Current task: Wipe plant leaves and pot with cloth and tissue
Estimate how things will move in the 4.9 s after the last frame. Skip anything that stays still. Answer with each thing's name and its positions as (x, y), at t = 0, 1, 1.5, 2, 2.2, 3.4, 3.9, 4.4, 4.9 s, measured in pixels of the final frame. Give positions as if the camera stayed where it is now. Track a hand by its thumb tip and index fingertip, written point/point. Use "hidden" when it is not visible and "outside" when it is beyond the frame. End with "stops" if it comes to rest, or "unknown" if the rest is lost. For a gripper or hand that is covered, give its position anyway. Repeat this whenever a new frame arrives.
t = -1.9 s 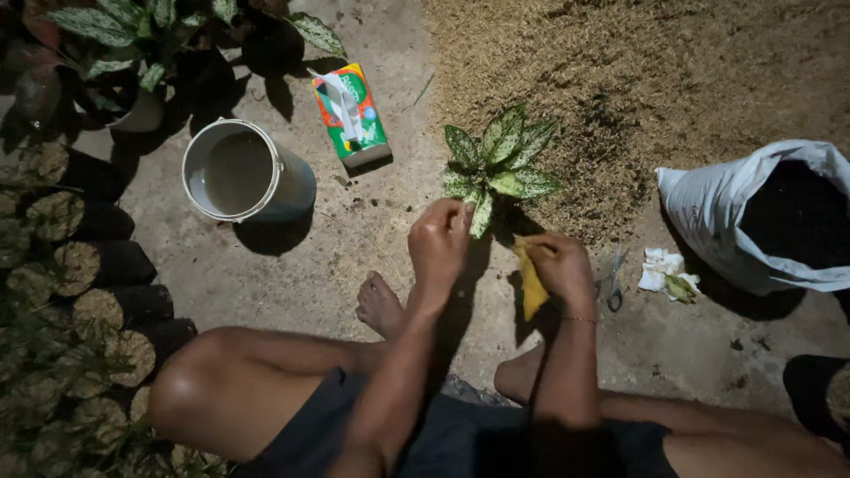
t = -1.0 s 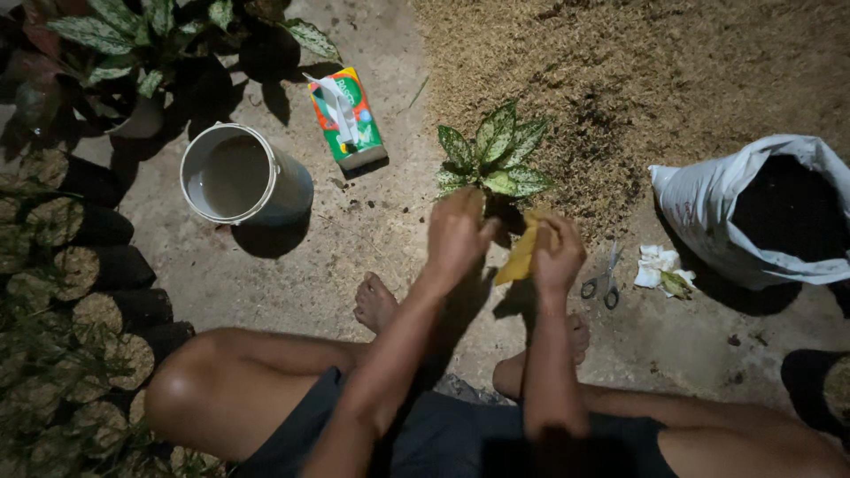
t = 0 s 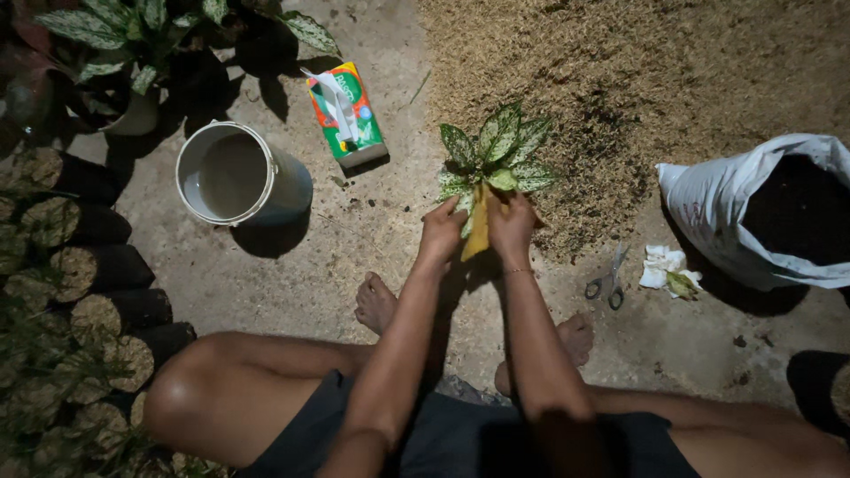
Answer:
yellow cloth: (478, 226) (496, 271) (479, 253) (512, 308) (566, 303) (561, 268) (572, 259) (474, 240) (460, 249)
left hand: (469, 215)/(459, 198) (461, 219)/(456, 207) (463, 220)/(454, 200) (455, 205)/(462, 223) (434, 217)/(434, 217) (440, 205)/(447, 216) (467, 210)/(461, 209) (471, 212)/(468, 198) (453, 202)/(459, 196)
right hand: (484, 203)/(489, 193) (487, 246)/(479, 240) (471, 219)/(467, 213) (494, 287)/(481, 283) (555, 279)/(548, 276) (522, 241)/(531, 214) (548, 229)/(562, 245) (464, 203)/(468, 197) (455, 209)/(457, 201)

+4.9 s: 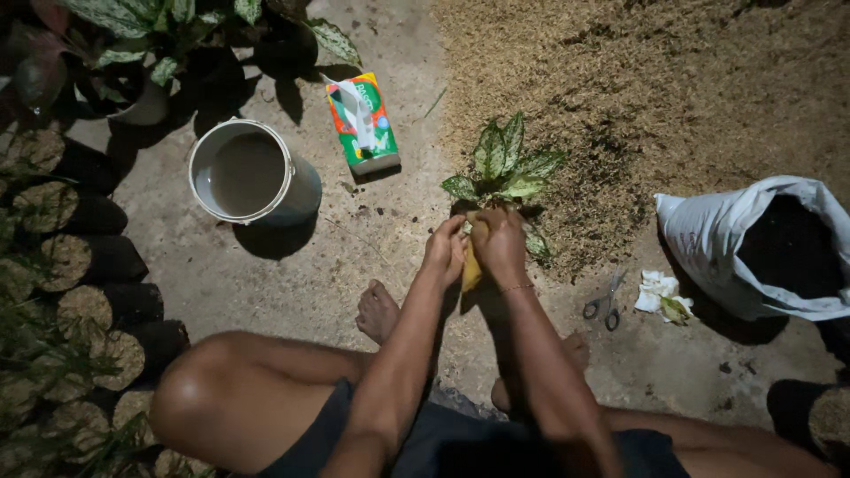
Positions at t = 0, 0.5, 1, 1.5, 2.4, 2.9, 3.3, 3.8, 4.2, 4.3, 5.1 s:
yellow cloth: (471, 262) (497, 264) (477, 284) (511, 315) (480, 253) (467, 261) (480, 286) (473, 269) (495, 306) (512, 297) (522, 291)
left hand: (468, 215)/(474, 210) (475, 227)/(477, 214) (477, 226)/(474, 203) (471, 224)/(473, 229) (473, 229)/(482, 212) (476, 225)/(486, 219) (473, 228)/(478, 213) (477, 223)/(486, 212) (449, 209)/(449, 209) (453, 216)/(457, 213) (477, 233)/(471, 223)
right hand: (469, 222)/(472, 214) (500, 227)/(498, 221) (472, 241)/(479, 239) (502, 297)/(498, 290) (490, 236)/(493, 246) (476, 238)/(472, 229) (471, 261)/(463, 247) (478, 238)/(477, 230) (498, 297)/(490, 291) (509, 283)/(498, 275) (525, 266)/(526, 258)

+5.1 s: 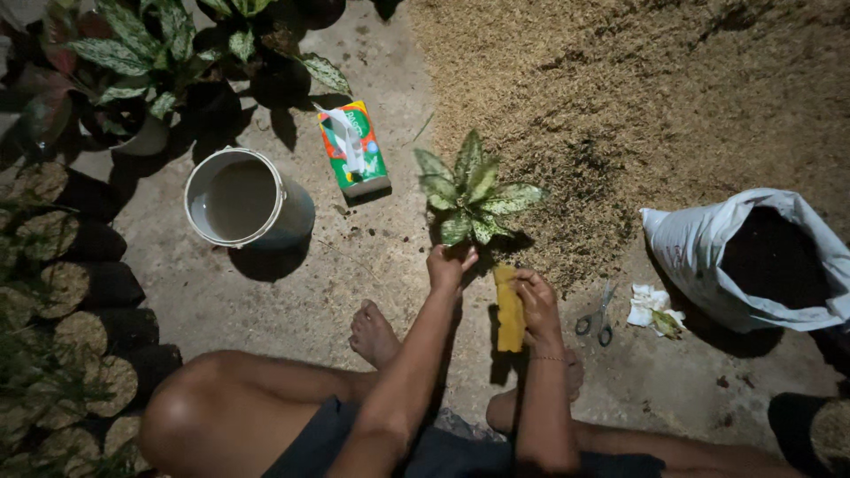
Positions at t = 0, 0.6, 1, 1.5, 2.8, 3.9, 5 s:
yellow cloth: (509, 308) (496, 299) (457, 260) (451, 277) (485, 318) (450, 259) (448, 259)
left hand: (464, 252)/(458, 243) (455, 255)/(447, 236) (455, 252)/(446, 223) (425, 241)/(437, 240) (441, 257)/(433, 241) (445, 245)/(441, 222) (447, 244)/(439, 221)
right hand: (510, 284)/(511, 275) (503, 279)/(509, 266) (457, 228)/(455, 218) (441, 246)/(436, 236) (478, 303)/(472, 295) (461, 231)/(461, 223) (462, 233)/(458, 223)

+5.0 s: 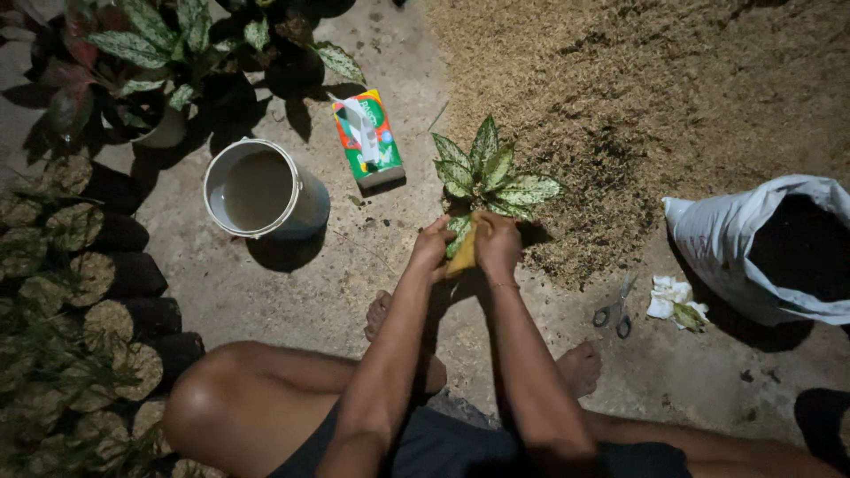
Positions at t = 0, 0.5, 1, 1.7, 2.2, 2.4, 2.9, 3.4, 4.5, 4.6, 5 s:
speckled plant in black pot: (487, 186) (487, 183) (487, 187) (487, 187) (487, 187) (487, 187) (491, 187) (490, 173) outside outside outside
yellow cloth: (464, 252) (463, 316) (505, 314) (518, 294) (499, 272) (505, 269) (543, 282) (535, 279) (501, 48) (457, 102) (544, 144)
small white tissue wad: hidden hidden hidden hidden hidden (550, 283) (442, 220) (446, 216) hidden hidden hidden
left hand: (462, 237)/(454, 213) (463, 220)/(478, 222) (456, 214)/(458, 231) (429, 228)/(404, 212) (502, 291)/(500, 271) (511, 294)/(506, 271) (455, 222)/(441, 214) (460, 210)/(458, 209) (356, 72)/(356, 78) (335, 69)/(343, 79) (320, 79)/(330, 84)
right hand: (478, 225)/(473, 215) (456, 288)/(450, 280) (498, 291)/(492, 280) (522, 279)/(521, 266) (512, 267)/(526, 246) (536, 286)/(559, 265) (543, 281)/(583, 262) (537, 274)/(571, 255) (501, 105)/(519, 58) (475, 142)/(454, 136) (548, 182)/(557, 152)

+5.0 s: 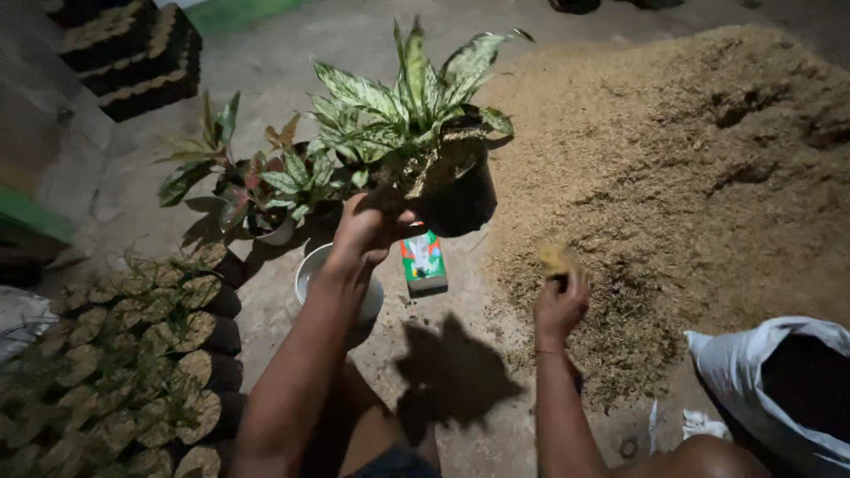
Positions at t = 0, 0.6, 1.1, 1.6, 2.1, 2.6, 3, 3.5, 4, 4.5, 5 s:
speckled plant in black pot: (428, 139) (434, 177) (430, 186) (407, 191) (339, 212) (319, 240) (338, 244) (329, 247) (341, 250) (310, 243) (317, 254)
yellow cloth: (552, 260) (472, 248) (494, 203) (446, 235) (385, 241) (425, 220) (396, 242) (390, 254) (400, 230) (371, 281) (385, 256)
left hand: (399, 201)/(404, 205) (414, 234)/(410, 236) (407, 237)/(404, 237) (387, 243)/(382, 246) (313, 261)/(303, 277) (300, 289)/(294, 296) (314, 296)/(317, 288) (311, 294)/(313, 291) (336, 307)/(323, 289) (297, 297)/(293, 310) (296, 306)/(308, 293)
right hand: (558, 289)/(562, 267) (450, 275)/(441, 279) (493, 221)/(496, 198) (454, 263)/(444, 252) (387, 272)/(366, 272) (431, 239)/(435, 223) (410, 266)/(399, 258) (408, 270)/(395, 261) (420, 251)/(399, 231) (368, 334)/(363, 338) (423, 303)/(384, 270)

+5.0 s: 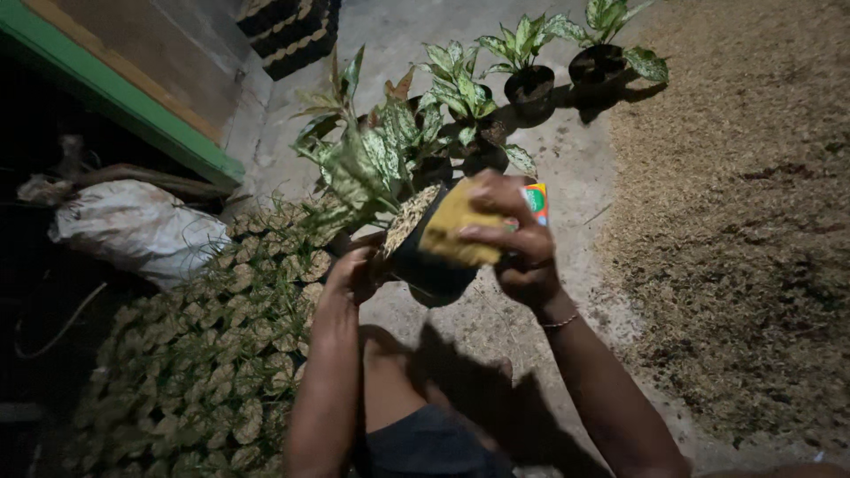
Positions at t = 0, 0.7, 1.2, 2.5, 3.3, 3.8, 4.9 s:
speckled plant in black pot: (405, 212) (390, 219) (399, 207) (390, 181) (426, 183) (428, 186) (400, 173)
yellow cloth: (461, 223) (518, 270) (473, 300) (550, 214) (492, 198) (482, 202) (487, 251)
left hand: (386, 260)/(398, 249) (387, 294)/(384, 276) (373, 235)/(374, 240) (362, 234)/(400, 243) (396, 231)/(422, 248) (393, 232)/(420, 243) (366, 227)/(408, 237)
right hand: (494, 279)/(461, 237) (516, 250)/(482, 231) (460, 262)/(463, 230) (545, 223)/(577, 193) (495, 205)/(497, 196) (479, 228)/(490, 205) (477, 268)/(476, 261)

